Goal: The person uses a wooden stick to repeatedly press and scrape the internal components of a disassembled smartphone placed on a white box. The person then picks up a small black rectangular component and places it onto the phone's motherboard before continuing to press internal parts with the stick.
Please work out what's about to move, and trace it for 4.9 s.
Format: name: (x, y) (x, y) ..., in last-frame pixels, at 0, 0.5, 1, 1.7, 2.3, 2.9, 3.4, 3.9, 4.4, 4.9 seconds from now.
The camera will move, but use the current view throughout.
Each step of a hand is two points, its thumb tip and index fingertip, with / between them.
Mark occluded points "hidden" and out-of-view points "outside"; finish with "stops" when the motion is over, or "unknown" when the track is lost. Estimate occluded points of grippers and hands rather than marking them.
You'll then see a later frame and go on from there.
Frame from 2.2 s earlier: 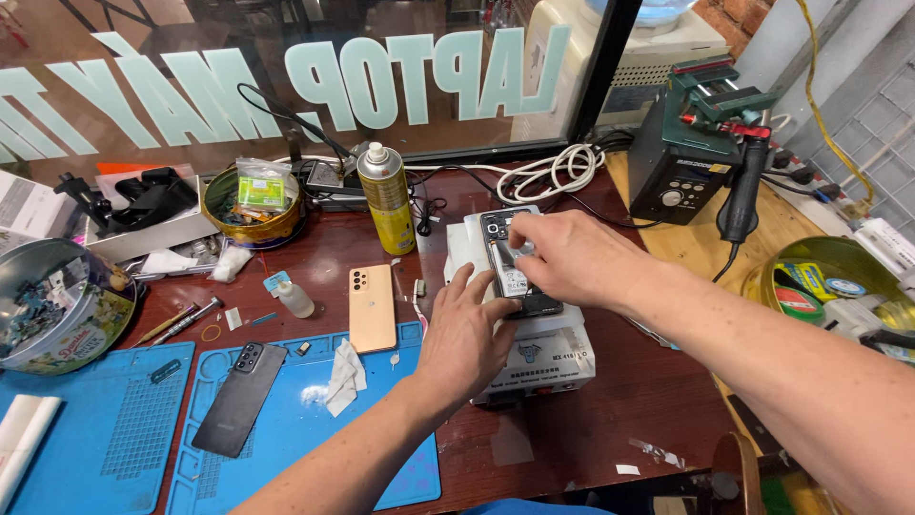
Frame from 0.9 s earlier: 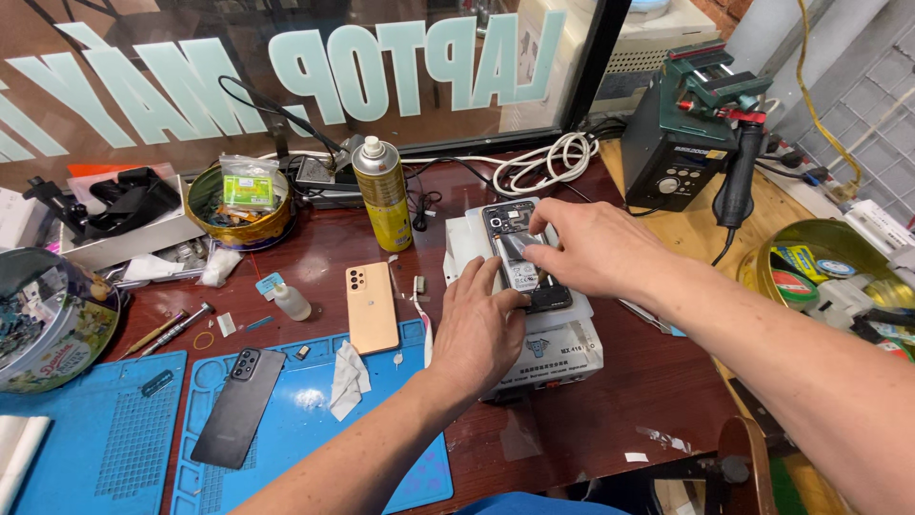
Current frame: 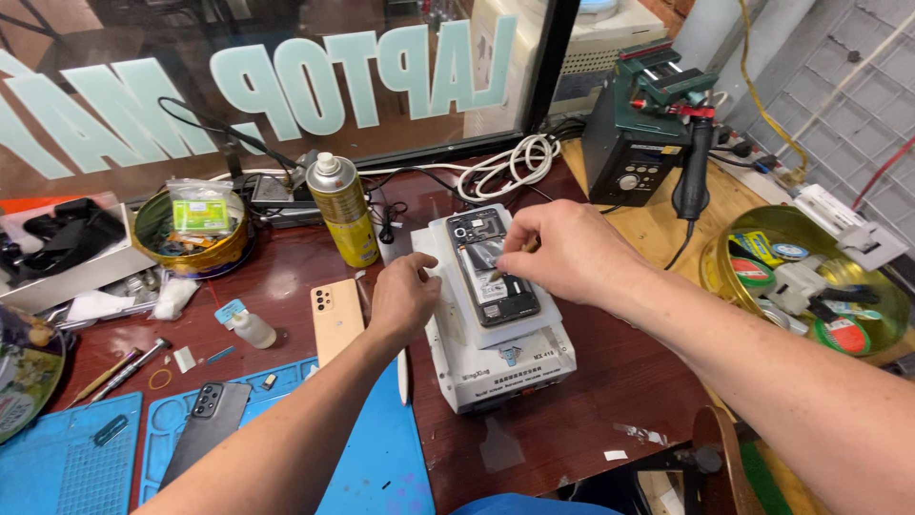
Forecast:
gold precision screwdriver: (526, 246) (553, 238) (564, 247) (581, 210) (555, 203) (545, 248) (531, 255) hidden hidden hidden
left hand: (436, 277)/(432, 260) (439, 265)/(437, 264) (451, 265)/(441, 266) (439, 262)/(424, 245) (472, 247)/(472, 220) (491, 301)/(513, 244) (483, 316)/(511, 253) (500, 329)/(506, 301) (503, 329)/(510, 315) (500, 329)/(511, 316)
right hand: (503, 264)/(515, 253) (556, 226)/(559, 236) (566, 231)/(572, 246) (578, 207)/(591, 164) (557, 190)/(558, 150) (535, 243)/(538, 231) (524, 259)/(525, 246) (516, 269)/(508, 247) (512, 277)/(515, 259) (517, 275)/(507, 252)

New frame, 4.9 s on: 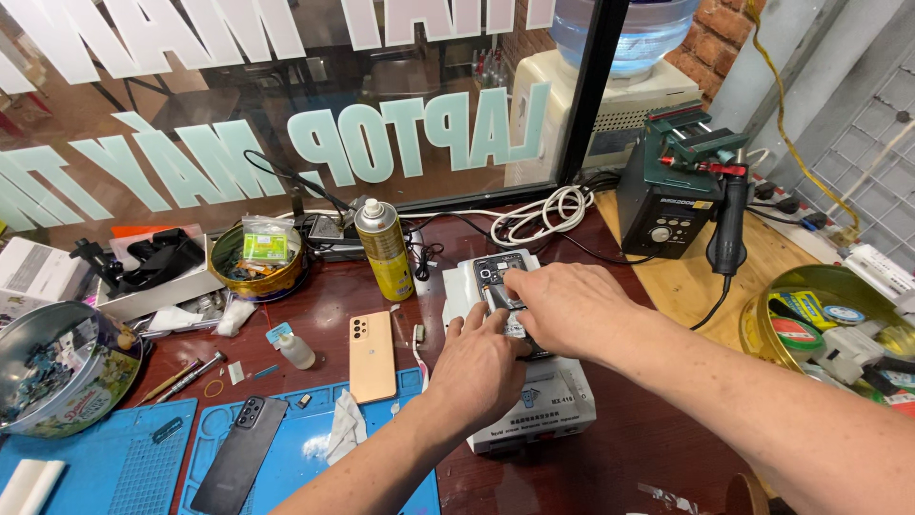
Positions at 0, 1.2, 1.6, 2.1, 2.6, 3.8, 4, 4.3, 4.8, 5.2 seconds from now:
gold precision screwdriver: hidden (566, 288) (588, 287) (599, 289) (602, 288) (596, 298) (596, 298) (602, 288) (577, 245) (566, 251)
left hand: (513, 369)/(526, 357) (468, 325)/(468, 308) (476, 310)/(475, 305) (465, 309)/(460, 309) (459, 312)/(463, 307) (473, 313)/(473, 305) (473, 320)/(470, 311) (466, 312)/(461, 301) (478, 286)/(475, 263) (479, 279)/(483, 262)
right hand: (531, 317)/(524, 295) (557, 291)/(559, 258) (578, 285)/(583, 256) (595, 284)/(600, 258) (598, 284)/(602, 257) (591, 292)/(595, 268) (589, 294)/(596, 270) (596, 285)/(604, 258) (573, 245)/(577, 209) (564, 242)/(567, 210)

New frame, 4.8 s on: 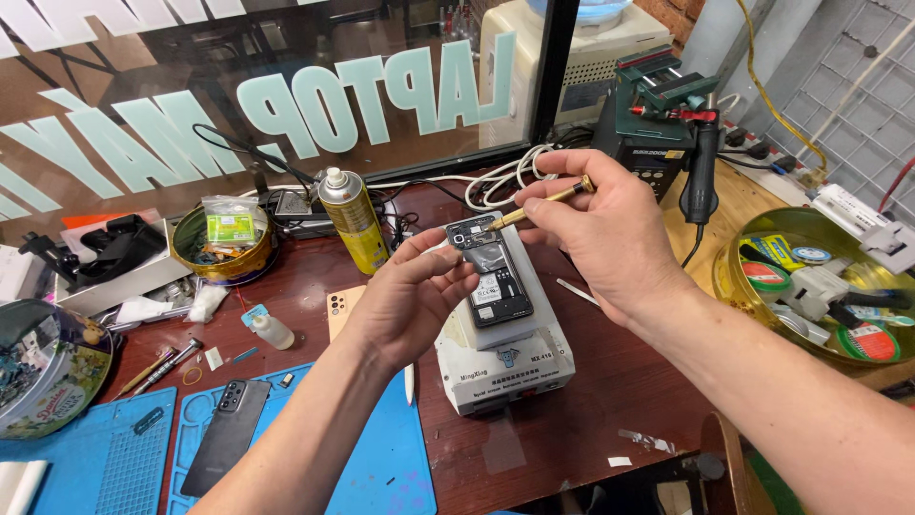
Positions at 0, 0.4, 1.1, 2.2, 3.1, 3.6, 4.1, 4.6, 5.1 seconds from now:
gold precision screwdriver: (538, 205) (527, 211) (534, 220) (543, 270) (524, 264) (526, 260) (527, 254) (529, 249) (542, 251)
left hand: (445, 255)/(442, 233) (444, 246)/(448, 230) (462, 259)/(464, 242) (489, 317)/(523, 265) (499, 336)/(512, 317) (501, 331)/(513, 317) (477, 308)/(484, 291) (446, 298)/(445, 284) (448, 287)/(444, 290)
right hand: (534, 204)/(536, 168) (523, 201)/(526, 169) (519, 214)/(516, 177) (539, 269)/(521, 243) (521, 278)/(514, 261) (523, 273)/(532, 255) (515, 272)/(519, 252) (516, 253)/(516, 226) (527, 251)/(532, 225)

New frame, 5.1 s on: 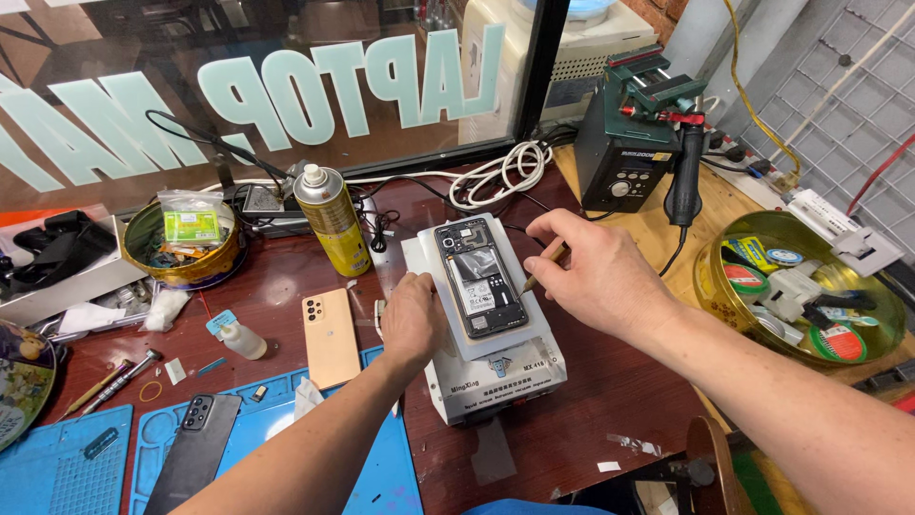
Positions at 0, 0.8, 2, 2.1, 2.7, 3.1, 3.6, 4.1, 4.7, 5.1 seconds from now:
gold precision screwdriver: (545, 260) (554, 239) (546, 240) (544, 245) (548, 239) (550, 237) (542, 244) (532, 267) stops
left hand: (439, 291)/(434, 294) (417, 271)/(409, 261) (459, 273)/(460, 262) (464, 277)/(464, 264) (470, 271)/(471, 262) (483, 271)/(479, 260) (481, 298)/(512, 246) (480, 325)/(512, 251) (489, 340)/(515, 264) (492, 352)/(507, 312)
right hand: (530, 260)/(534, 232) (542, 234)/(541, 203) (538, 235)/(535, 195) (537, 241)/(531, 201) (537, 236)/(531, 198) (542, 239)/(530, 205) (545, 249)/(530, 219) (534, 268)/(517, 243) (530, 278)/(517, 252) (523, 279)/(525, 255)

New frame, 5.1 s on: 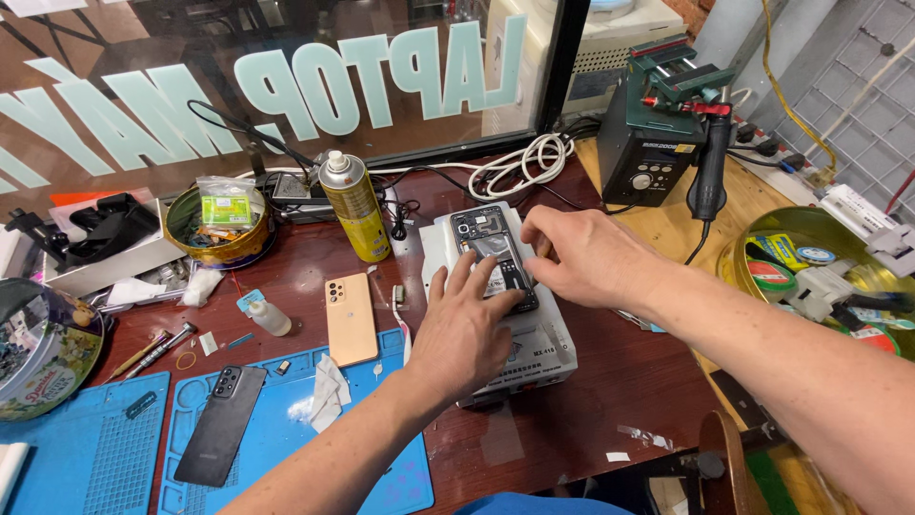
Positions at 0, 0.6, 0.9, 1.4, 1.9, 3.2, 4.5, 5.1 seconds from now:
gold precision screwdriver: (542, 249) (540, 254) (539, 248) (534, 250) (545, 236) (510, 216) (518, 224) (499, 218)
left hand: (499, 333)/(516, 294) (499, 348)/(516, 303) (495, 345)/(513, 302) (502, 339)/(516, 301) (435, 278)/(431, 267) (429, 257)/(433, 241) (447, 261)/(454, 246) (458, 262)/(463, 245)
right hand: (531, 261)/(535, 238) (539, 264)/(538, 246) (526, 258)/(535, 242) (526, 261)/(532, 240) (533, 236)/(538, 202) (501, 207)/(499, 172) (504, 218)/(504, 190) (492, 221)/(479, 189)

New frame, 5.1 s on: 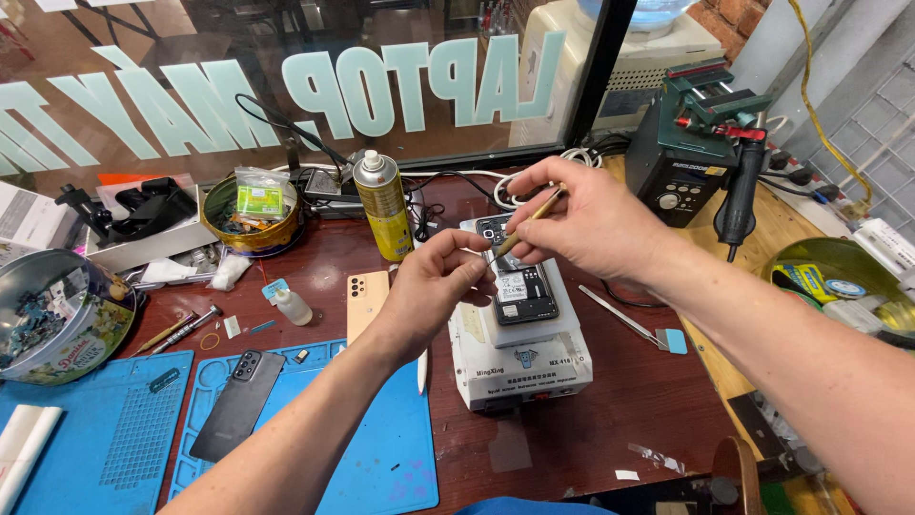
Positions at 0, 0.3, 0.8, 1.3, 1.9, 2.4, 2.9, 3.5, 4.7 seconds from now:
gold precision screwdriver: (528, 225) (512, 261) (508, 265) (511, 262) (508, 261) (504, 260) (503, 256) (511, 256) (561, 270)
left hand: (484, 264)/(490, 249) (467, 320)/(501, 257) (464, 328)/(500, 258) (476, 321)/(485, 268) (499, 314)/(465, 279) (502, 315)/(452, 277) (500, 315)/(459, 277) (497, 315)/(466, 276) (466, 288)/(472, 281)
right hand: (521, 227)/(510, 196) (512, 263)/(495, 234) (505, 270)/(486, 242) (495, 274)/(499, 243) (496, 269)/(493, 252) (488, 268)/(483, 252) (492, 271)/(506, 254) (499, 269)/(509, 242) (537, 270)/(542, 255)

